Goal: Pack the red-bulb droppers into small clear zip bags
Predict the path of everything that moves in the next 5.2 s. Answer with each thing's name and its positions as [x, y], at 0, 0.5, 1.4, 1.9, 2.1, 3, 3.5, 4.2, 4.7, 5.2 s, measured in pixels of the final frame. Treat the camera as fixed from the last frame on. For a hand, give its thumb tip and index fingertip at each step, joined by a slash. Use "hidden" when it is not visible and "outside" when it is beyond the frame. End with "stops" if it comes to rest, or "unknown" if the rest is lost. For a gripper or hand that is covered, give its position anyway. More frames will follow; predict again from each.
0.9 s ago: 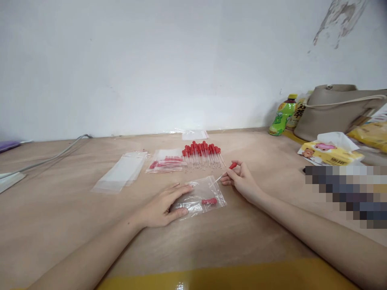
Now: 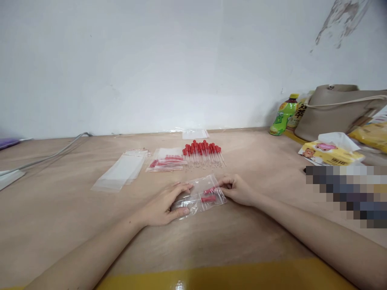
red-bulb dropper: hidden hidden [225, 154] [225, 154] [223, 149] [227, 174] [207, 192] [202, 196] stops
red-bulb dropper: hidden hidden hidden hidden hidden hidden hidden [225, 155] [230, 154] [231, 160]
left hand: [188, 211]/[193, 192] [188, 209]/[189, 200] [188, 211]/[195, 191] [189, 210]/[196, 192] [189, 211]/[196, 191] [189, 212]/[196, 188] [189, 212]/[196, 187] [190, 212]/[200, 191] unknown
right hand: [215, 192]/[211, 193] [224, 161]/[225, 160] [221, 156]/[222, 156] [221, 157]/[221, 157] [222, 152]/[222, 149] [229, 172]/[232, 168] [217, 189]/[210, 190] [230, 156]/[230, 156] [228, 150]/[230, 149] [231, 155]/[237, 145]

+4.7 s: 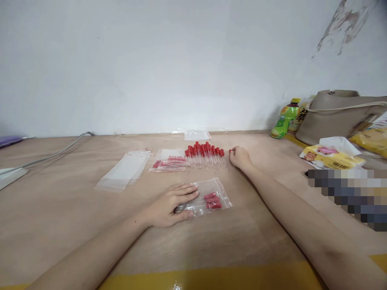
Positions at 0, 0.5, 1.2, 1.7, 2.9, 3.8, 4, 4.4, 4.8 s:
red-bulb dropper: [231, 156] [233, 162] [210, 193] [204, 193] [204, 193] hidden hidden hidden hidden
red-bulb dropper: hidden hidden hidden [223, 158] [234, 169] [215, 182] [209, 184] [206, 185] [202, 188]
right hand: [230, 152]/[231, 151] [233, 157]/[239, 147] [219, 188]/[218, 188] [225, 169]/[225, 168] [230, 166]/[242, 155] [218, 183]/[219, 181] [215, 184]/[213, 183] [213, 183]/[215, 181] [211, 181]/[212, 182]

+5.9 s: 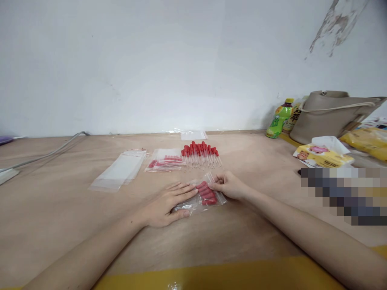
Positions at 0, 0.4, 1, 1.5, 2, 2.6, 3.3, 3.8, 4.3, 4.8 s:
clear zip bag: [198, 194] [204, 187] [182, 189] [143, 157] [148, 162] stops
clear zip bag: hidden hidden hidden hidden [119, 167] [124, 161] [196, 197] stops
red-bulb dropper: hidden hidden hidden hidden hidden hidden [222, 156] [228, 155] [231, 164] [225, 174]
left hand: [189, 213]/[200, 191] [187, 205]/[193, 183] [179, 180]/[178, 176] [146, 156]/[142, 142] [132, 162]/[130, 159] [124, 163]/[126, 164] [194, 213]/[202, 197] [189, 205]/[198, 196] [188, 206]/[197, 194] [191, 206]/[199, 192]
right hand: [206, 187]/[211, 187] [216, 175]/[214, 176] [203, 196]/[202, 195] [216, 176]/[219, 179] [214, 179]/[217, 182] [218, 171]/[220, 173] [223, 158]/[223, 154] [227, 154]/[226, 153] [231, 160]/[238, 150] [225, 171]/[228, 165]

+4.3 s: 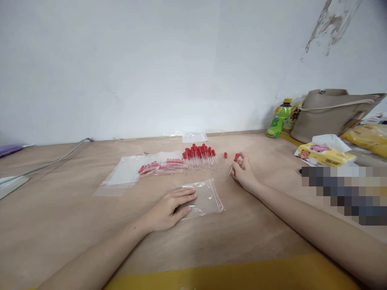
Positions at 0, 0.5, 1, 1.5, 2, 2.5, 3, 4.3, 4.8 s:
red-bulb dropper: [233, 165] [226, 176] [212, 197] [202, 199] [203, 198] [204, 202] stops
red-bulb dropper: [226, 160] [226, 160] [226, 160] [226, 160] [226, 160] [226, 160] [226, 160] [220, 193] [209, 197]
left hand: [190, 208]/[200, 196] [193, 208]/[201, 193] [195, 210]/[202, 191] [196, 209]/[201, 193] [191, 208]/[198, 195] [186, 211]/[182, 205] [186, 214]/[194, 199] unknown
right hand: [232, 161]/[239, 152] [226, 172]/[230, 166] [222, 199]/[216, 196] [213, 200]/[215, 201] [213, 198]/[216, 200] [217, 191]/[219, 193] [223, 173]/[225, 172] [227, 193]/[225, 191] [217, 198]/[218, 196]

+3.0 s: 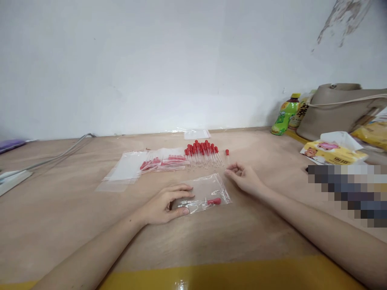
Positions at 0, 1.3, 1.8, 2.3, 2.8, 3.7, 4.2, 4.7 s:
red-bulb dropper: [227, 157] [223, 190] [211, 195] [205, 197] stops
red-bulb dropper: hidden hidden hidden hidden [219, 154] [238, 167] [222, 180] [209, 190]
right hand: [226, 170]/[228, 170] [230, 190]/[228, 189] [220, 195]/[221, 193] [220, 180]/[219, 181] [220, 153]/[223, 152] [234, 165]/[243, 157] [227, 178]/[228, 176] [218, 187]/[222, 190]

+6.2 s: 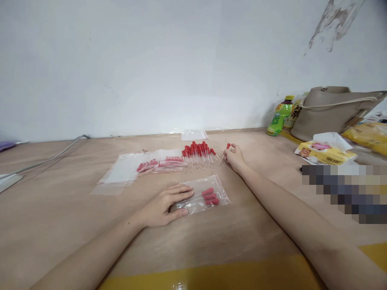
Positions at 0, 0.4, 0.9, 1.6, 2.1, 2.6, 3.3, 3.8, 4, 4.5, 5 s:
clear zip bag: [203, 195] [203, 194] [203, 195] [203, 193] [204, 192] [202, 186] stops
red-bulb dropper: hidden [230, 173] [210, 189] [201, 189] [202, 187] [200, 181] [201, 183] [201, 183] [201, 183] hidden hidden
red-bulb dropper: [216, 156] [216, 156] [216, 156] [216, 156] [216, 156] [225, 153] [225, 166] [215, 173] [211, 177] [202, 179] [200, 179]
left hand: [188, 212]/[197, 193] [188, 213]/[197, 193] [188, 212]/[197, 190] [189, 211]/[200, 192] [187, 201]/[198, 188] [187, 198]/[195, 184] stops

